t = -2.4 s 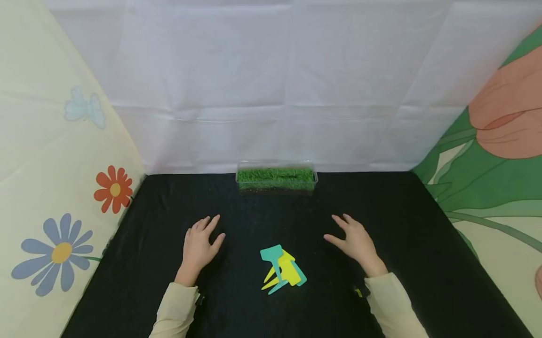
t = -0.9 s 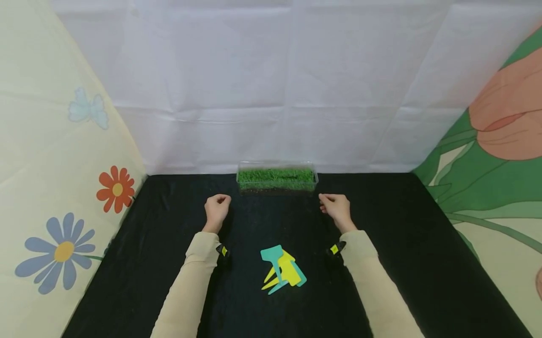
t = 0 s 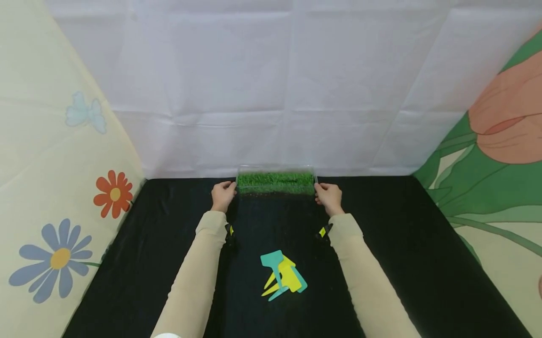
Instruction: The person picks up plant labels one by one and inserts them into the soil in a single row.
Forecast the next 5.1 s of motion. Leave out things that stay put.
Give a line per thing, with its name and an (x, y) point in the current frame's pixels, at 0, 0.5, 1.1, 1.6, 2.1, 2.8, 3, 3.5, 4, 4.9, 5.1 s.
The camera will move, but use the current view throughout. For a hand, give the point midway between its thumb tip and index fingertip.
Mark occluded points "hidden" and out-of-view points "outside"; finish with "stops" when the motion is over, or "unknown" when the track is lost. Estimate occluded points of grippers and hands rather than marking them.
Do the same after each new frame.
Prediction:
clear planter box with grass: (276, 182) (277, 182) (277, 183) (277, 184) (277, 185) (277, 187) (278, 188) (278, 190) (278, 193) (279, 197) (279, 197)
left hand: (244, 182) (250, 183) (250, 184) (249, 186) (249, 186) (249, 189) (249, 190) (249, 192) (250, 195) (249, 200) (249, 201)
right hand: (328, 184) (325, 183) (327, 186) (327, 187) (328, 188) (328, 190) (329, 191) (329, 193) (329, 196) (331, 201) (331, 201)

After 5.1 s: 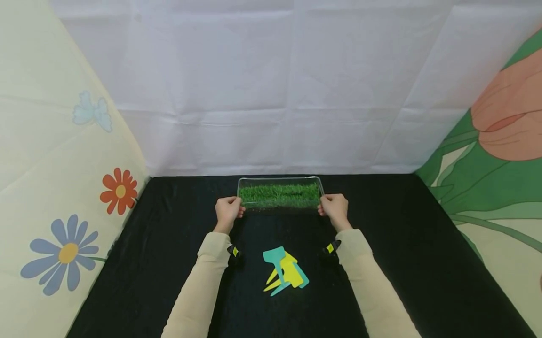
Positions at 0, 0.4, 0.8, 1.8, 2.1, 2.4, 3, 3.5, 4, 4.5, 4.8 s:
clear planter box with grass: (280, 195) (280, 198) (281, 200) (282, 205) (282, 205) (282, 205) (282, 206) (283, 208) stops
left hand: (251, 199) (251, 201) (251, 203) (251, 209) (251, 209) (251, 209) (250, 211) (250, 213) stops
right hand: (332, 199) (333, 200) (335, 202) (337, 208) (338, 207) (338, 208) (338, 208) (339, 210) stops

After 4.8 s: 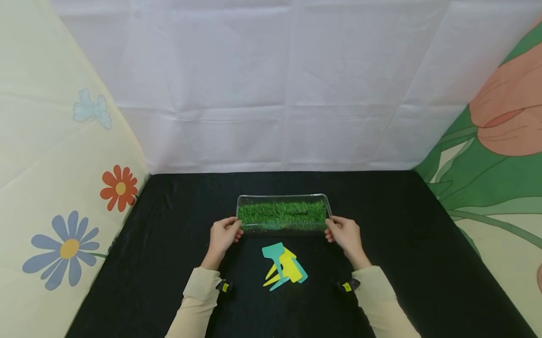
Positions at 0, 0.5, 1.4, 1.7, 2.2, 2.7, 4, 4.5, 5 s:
left hand: (251, 220) (248, 231) stops
right hand: (339, 219) (336, 233) (302, 241) (293, 245) (289, 247) (289, 249) (290, 250) (290, 248) (290, 241)

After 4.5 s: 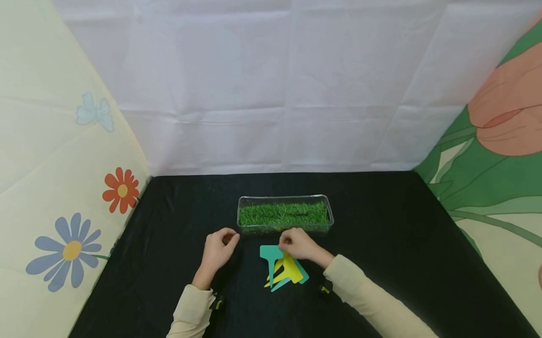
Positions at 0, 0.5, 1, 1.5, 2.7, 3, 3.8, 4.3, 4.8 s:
teal plant label: (271, 257) (272, 249) (270, 245) (269, 243) (267, 240) (265, 237) (260, 224) (254, 207) (252, 205)
left hand: (250, 236) (252, 236) (265, 234) (274, 240) (272, 238) (270, 236) (262, 223) (257, 208) (255, 204)
right hand: (291, 249) (291, 242) (289, 238) (287, 238) (295, 250) (303, 258) (307, 263) (308, 262) (312, 258)

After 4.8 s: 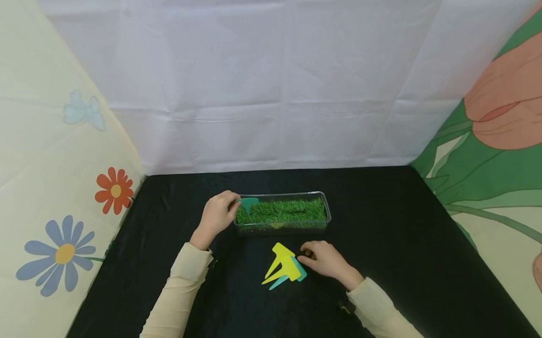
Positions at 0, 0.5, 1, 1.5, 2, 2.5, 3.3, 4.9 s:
right hand: (310, 256) (315, 255) (317, 254) stops

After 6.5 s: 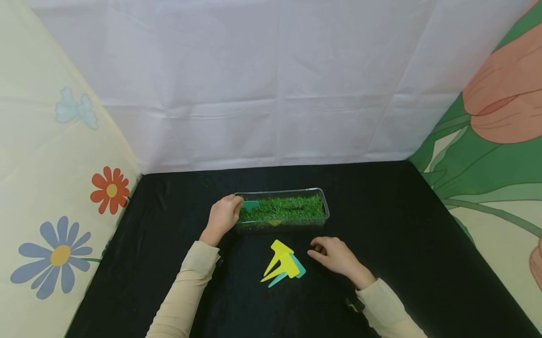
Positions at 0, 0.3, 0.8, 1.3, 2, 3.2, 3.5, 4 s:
left hand: (254, 204) (254, 202) (252, 202) (241, 212) (239, 235) stops
right hand: (320, 250) (320, 250) (320, 251) (318, 249) (312, 253) (299, 267) (298, 268) (301, 264)

